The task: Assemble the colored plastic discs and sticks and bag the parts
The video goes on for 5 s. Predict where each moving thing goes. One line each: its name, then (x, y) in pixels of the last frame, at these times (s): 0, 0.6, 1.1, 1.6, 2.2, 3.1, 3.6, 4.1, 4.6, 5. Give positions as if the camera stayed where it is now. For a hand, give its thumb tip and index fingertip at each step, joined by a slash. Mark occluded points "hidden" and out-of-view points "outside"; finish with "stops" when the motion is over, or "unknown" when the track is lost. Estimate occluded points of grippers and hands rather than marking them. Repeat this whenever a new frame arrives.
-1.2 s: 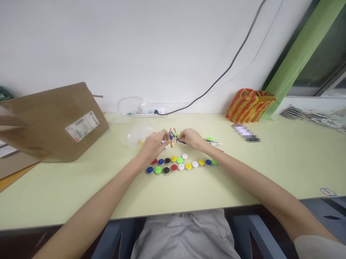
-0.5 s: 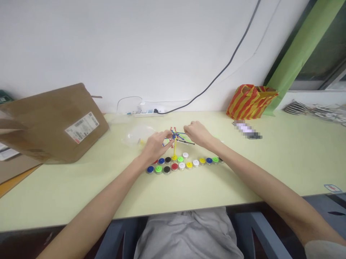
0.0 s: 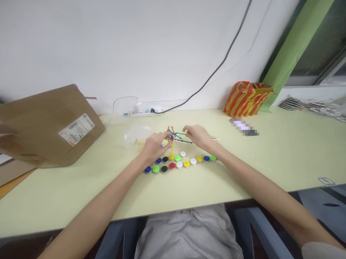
clear plastic bag: (135, 136) (135, 136) (135, 136) (135, 136) (137, 132) (168, 137) (168, 138) (162, 134) (163, 128) (162, 131)
blue plastic disc: (171, 137) (178, 137) (179, 140) (177, 137) (185, 130) (173, 135) (166, 136) (159, 136) (156, 133) (155, 134)
blue plastic stick: (181, 133) (176, 132) (180, 134) (175, 133) (178, 132) (172, 135) (168, 136) (164, 137) (161, 132) (160, 134)
yellow disc with sticks: (139, 142) (139, 142) (139, 142) (139, 142) hidden hidden hidden hidden (155, 137) (156, 139)
left hand: (172, 142)/(173, 137) (176, 142)/(175, 138) (176, 143)/(179, 140) (177, 142)/(175, 134) (147, 136)/(138, 122) (170, 144)/(175, 126) (171, 143)/(177, 128) (162, 136)/(165, 118) (155, 136)/(156, 115) (156, 137)/(157, 116)
right hand: (188, 134)/(184, 134) (179, 137)/(179, 138) (179, 144)/(180, 142) (178, 136)/(180, 139) (187, 130)/(185, 131) (182, 136)/(177, 139) (171, 153)/(166, 143) (178, 140)/(173, 143) (209, 129)/(207, 131) (214, 134)/(213, 135)

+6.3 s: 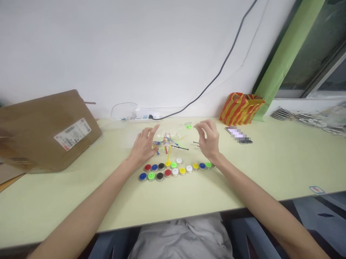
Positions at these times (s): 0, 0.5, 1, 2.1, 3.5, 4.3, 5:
clear plastic bag: (163, 139) (165, 140) (165, 142) (166, 139) (170, 145) (170, 141) (167, 137)
blue plastic disc: (158, 143) (164, 146) (164, 149) (158, 144) (166, 152) (162, 149) (160, 142)
blue plastic stick: (162, 143) (166, 146) (171, 149) (165, 143) (171, 153) (166, 150) (162, 144)
green disc with sticks: (189, 127) (178, 139) (165, 144) (156, 141) hidden (164, 143) (165, 137)
black disc with sticks: hidden hidden hidden (201, 143) (172, 145) (166, 144) (161, 138)
left hand: (155, 146)/(159, 125) (162, 149)/(166, 127) (164, 149)/(168, 129) (157, 147)/(159, 130) (167, 153)/(174, 136) (166, 149)/(169, 134) (162, 143)/(163, 124)
right hand: (200, 127)/(193, 129) (184, 138)/(182, 141) (178, 145)/(171, 146) (203, 142)/(203, 144) (181, 144)/(169, 144) (177, 147)/(168, 144) (181, 143)/(173, 131)

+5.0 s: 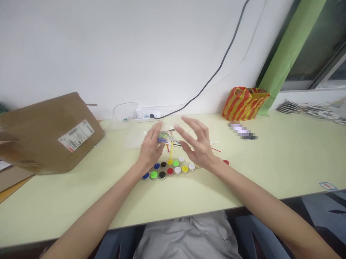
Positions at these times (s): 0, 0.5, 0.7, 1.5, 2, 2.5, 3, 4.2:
clear plastic bag: (168, 136) (164, 135) (165, 137) (169, 140) (173, 141) (171, 142) (171, 143) (173, 140)
blue plastic disc: (161, 140) (155, 140) (157, 141) (161, 146) (165, 149) (165, 148) (162, 148) (165, 140)
blue plastic stick: (163, 142) (161, 139) (165, 140) (167, 145) (171, 149) (171, 148) (168, 148) hidden
green disc with sticks: (164, 135) (154, 136) (157, 136) (160, 141) (165, 145) (164, 144) (163, 143) hidden
black disc with sticks: (162, 137) (159, 134) (161, 136) (166, 140) (170, 142) (167, 142) (167, 141) hidden
white disc with sticks: (210, 143) (210, 143) (210, 142) (176, 138) (178, 140) (176, 142) (179, 142) hidden
left hand: (163, 142)/(164, 123) (157, 141)/(157, 125) (159, 143)/(159, 126) (163, 147)/(164, 130) (168, 150)/(172, 134) (167, 148)/(170, 133) stops
right hand: (182, 141)/(173, 130) (211, 142)/(210, 141) (215, 145)/(213, 144) (188, 135)/(185, 139) (186, 139)/(186, 144) (187, 141)/(177, 144) (182, 140)/(181, 142) (179, 146)/(169, 139)

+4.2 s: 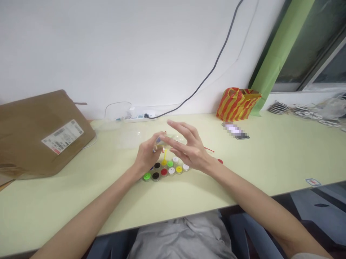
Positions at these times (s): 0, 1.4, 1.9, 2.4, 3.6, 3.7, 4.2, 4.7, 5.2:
clear plastic bag: (167, 140) (158, 141) (164, 143) (168, 143) (169, 146) (166, 148) (170, 155) stops
blue plastic disc: (159, 140) (150, 142) (158, 145) (160, 142) (174, 147) (174, 149) (178, 148) (180, 154) (181, 153)
blue plastic stick: hidden (152, 147) (161, 148) hidden (170, 152) (171, 156) (177, 154) (179, 158) (183, 157)
green disc with sticks: hidden hidden hidden hidden (165, 151) (159, 151) (172, 164) (173, 163) (177, 162)
black disc with sticks: hidden (150, 137) hidden hidden (167, 145) (166, 151) (170, 157) (167, 165) (172, 163)
white disc with sticks: hidden hidden hidden hidden hidden hidden (162, 163) (165, 160) (169, 158)
red disc with sticks: (207, 150) (175, 136) (163, 144) (165, 142) (170, 141) (167, 145) (169, 151) (168, 150) (174, 152)
yellow disc with sticks: hidden hidden hidden hidden (173, 159) (175, 164) (182, 167) (187, 166) (186, 167)
left hand: (160, 146)/(166, 134) (144, 144)/(156, 127) (157, 145)/(168, 132) (159, 146)/(166, 132) (158, 137)/(162, 129) (159, 137)/(166, 134) (162, 140)/(164, 138) (159, 138)/(163, 134) (159, 137)/(162, 131)
right hand: (172, 147)/(161, 140) (183, 135)/(180, 138) (177, 143)/(165, 143) (180, 138)/(179, 140) (174, 137)/(170, 136) (172, 139)/(170, 139) (175, 135)/(174, 144) (177, 139)/(173, 131) (177, 140)/(173, 132)

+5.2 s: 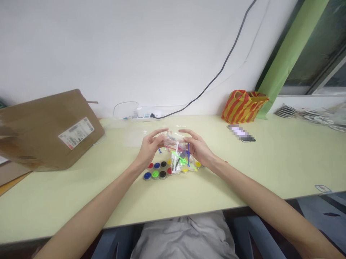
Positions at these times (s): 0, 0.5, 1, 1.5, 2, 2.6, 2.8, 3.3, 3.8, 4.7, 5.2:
clear plastic bag: (178, 153) (181, 156) (181, 159) (176, 157) (172, 154) (173, 153) (174, 153) (175, 137) (213, 128) (219, 133) (219, 133)
blue plastic disc: (188, 153) (191, 154) (190, 158) (184, 163) (178, 162) (177, 159) (177, 158) (180, 139) (197, 136) (222, 133) (222, 133)
blue plastic stick: (189, 156) (192, 158) (191, 162) (181, 168) (174, 168) (171, 163) (173, 161) (179, 142) hidden hidden hidden
green disc with sticks: (183, 160) (187, 163) (185, 169) (171, 166) (165, 170) (166, 164) (168, 163) (174, 146) (213, 131) (220, 136) (220, 136)
black disc with sticks: (178, 162) (182, 165) (180, 170) (175, 167) (170, 164) (168, 158) (170, 157) (174, 141) hidden hidden hidden
white disc with sticks: (175, 157) (178, 161) (176, 165) (170, 165) (162, 164) (162, 157) (163, 155) (168, 143) hidden hidden hidden
red disc with sticks: (181, 151) (184, 155) (180, 155) (176, 158) (172, 156) (172, 152) (172, 150) (174, 135) hidden hidden hidden
yellow disc with sticks: (192, 166) (199, 167) (198, 171) (186, 172) (178, 171) (174, 171) (176, 170) (181, 149) hidden hidden hidden
left hand: (166, 135)/(169, 130) (166, 139)/(165, 137) (166, 142)/(166, 141) (167, 137)/(170, 136) (164, 134)/(175, 147) (167, 137)/(176, 143) (172, 142)/(176, 145) (173, 143)/(174, 137) (167, 138)/(169, 137) (149, 140)/(151, 142) (170, 148)/(172, 145)
right hand: (183, 139)/(180, 131) (183, 138)/(181, 139) (184, 134)/(183, 141) (181, 141)/(181, 136) (183, 139)/(184, 133) (183, 140)/(185, 133) (185, 138)/(187, 132) (179, 139)/(178, 136) (215, 125)/(217, 126) (188, 145)/(187, 148) (181, 147)/(181, 149)

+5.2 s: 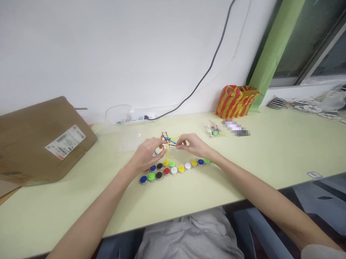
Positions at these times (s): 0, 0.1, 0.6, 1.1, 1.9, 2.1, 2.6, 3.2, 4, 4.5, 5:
white plastic stick: (170, 145) (170, 143) (166, 146) (160, 151) (168, 146) (167, 145) (167, 146) (168, 148) (166, 146) (168, 146) (171, 149)
left hand: (165, 150)/(167, 147) (170, 152)/(170, 145) (168, 149)/(162, 153) (165, 151)/(164, 151) (171, 155)/(167, 155) (171, 155)/(167, 156) (172, 155)/(168, 156) (171, 154)/(171, 158) (170, 152)/(167, 158) (172, 150)/(164, 154) (171, 151)/(166, 158)
right hand: (176, 148)/(176, 150) (173, 143)/(173, 145) (178, 148)/(173, 148) (178, 149)/(177, 150) (169, 146)/(174, 145) (170, 146)/(174, 147) (170, 147)/(172, 149) (170, 148)/(171, 149) (170, 148)/(170, 148) (170, 149)/(168, 148) (171, 153)/(169, 149)

